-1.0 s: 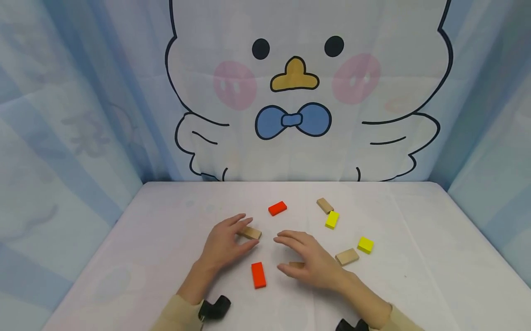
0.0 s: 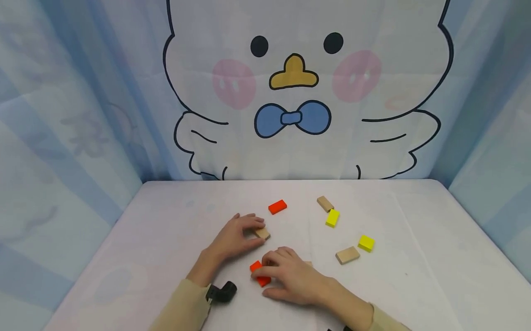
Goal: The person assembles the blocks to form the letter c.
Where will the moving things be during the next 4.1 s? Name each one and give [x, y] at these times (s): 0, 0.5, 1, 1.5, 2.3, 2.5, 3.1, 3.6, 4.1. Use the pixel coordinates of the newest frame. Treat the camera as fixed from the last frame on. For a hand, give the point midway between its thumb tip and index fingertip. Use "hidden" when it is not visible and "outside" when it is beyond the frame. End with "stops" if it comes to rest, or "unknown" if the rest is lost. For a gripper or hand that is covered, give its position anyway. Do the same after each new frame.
red block: [260, 273] [262, 274] [261, 270] [265, 264] [270, 257] [271, 255] stops
right hand: [259, 283] [261, 277] [264, 271] [270, 265] unknown

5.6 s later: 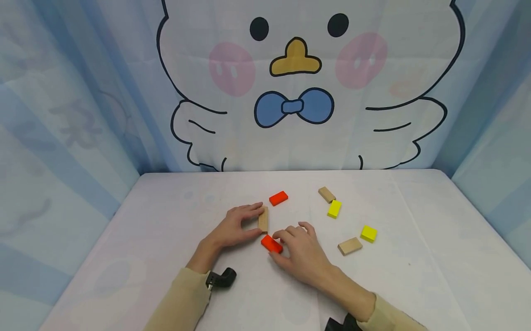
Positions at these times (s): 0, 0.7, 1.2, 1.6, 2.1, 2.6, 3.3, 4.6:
right hand: [274, 245] [296, 237] [304, 255] [303, 258] [299, 257] [299, 257] [298, 257] [343, 246]

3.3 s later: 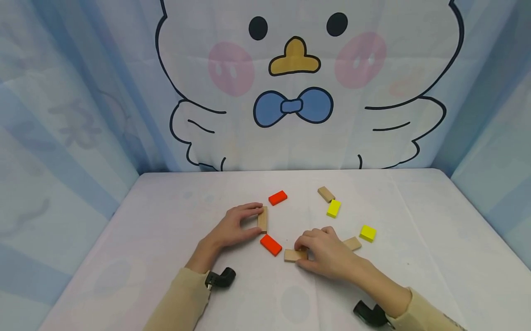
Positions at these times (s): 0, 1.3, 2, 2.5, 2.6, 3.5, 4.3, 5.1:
wooden block: [352, 245] [349, 246] [343, 247] [323, 251] stops
right hand: [297, 257] [342, 246] [341, 248] [323, 252] [322, 252] [319, 254] [320, 253] [333, 240]

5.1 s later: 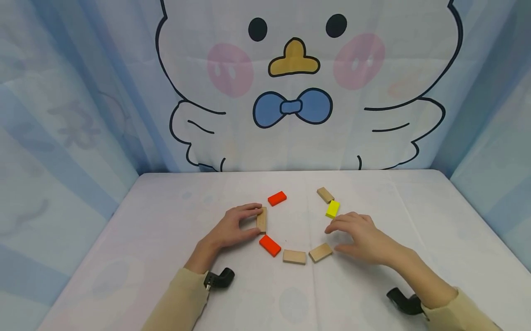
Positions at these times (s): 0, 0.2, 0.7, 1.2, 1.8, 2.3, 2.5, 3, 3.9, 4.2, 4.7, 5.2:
yellow square block: [367, 233] [367, 233] [367, 233] [367, 233] [367, 233] [367, 233] [367, 233] [366, 233] [341, 236] [335, 237] stops
right hand: [332, 241] [341, 237] [334, 247] [322, 252] [323, 251] [347, 233] [356, 232] [363, 233] [340, 236] [334, 237] stops

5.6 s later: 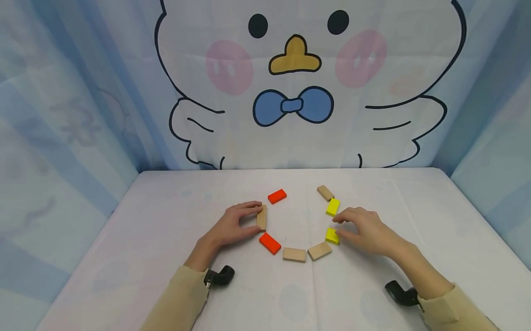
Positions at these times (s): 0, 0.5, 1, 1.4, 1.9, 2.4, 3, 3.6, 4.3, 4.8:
right hand: [336, 228] [337, 217] [332, 203] [310, 191] [288, 189] [280, 195] [278, 196] [276, 196] stops

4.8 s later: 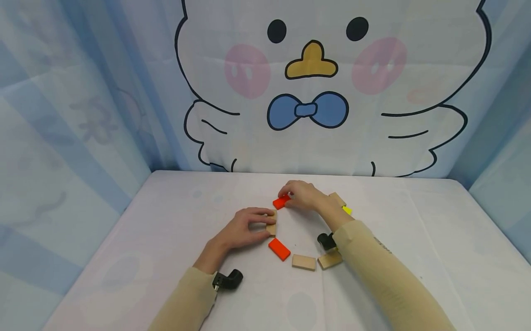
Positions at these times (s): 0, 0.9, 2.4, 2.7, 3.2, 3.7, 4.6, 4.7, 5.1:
wooden block: [338, 199] hidden [336, 199] [335, 200] [326, 199] [313, 197] [301, 199] stops
right hand: [283, 201] [285, 197] [336, 199] [335, 201] [327, 199] [313, 197] [301, 198] stops

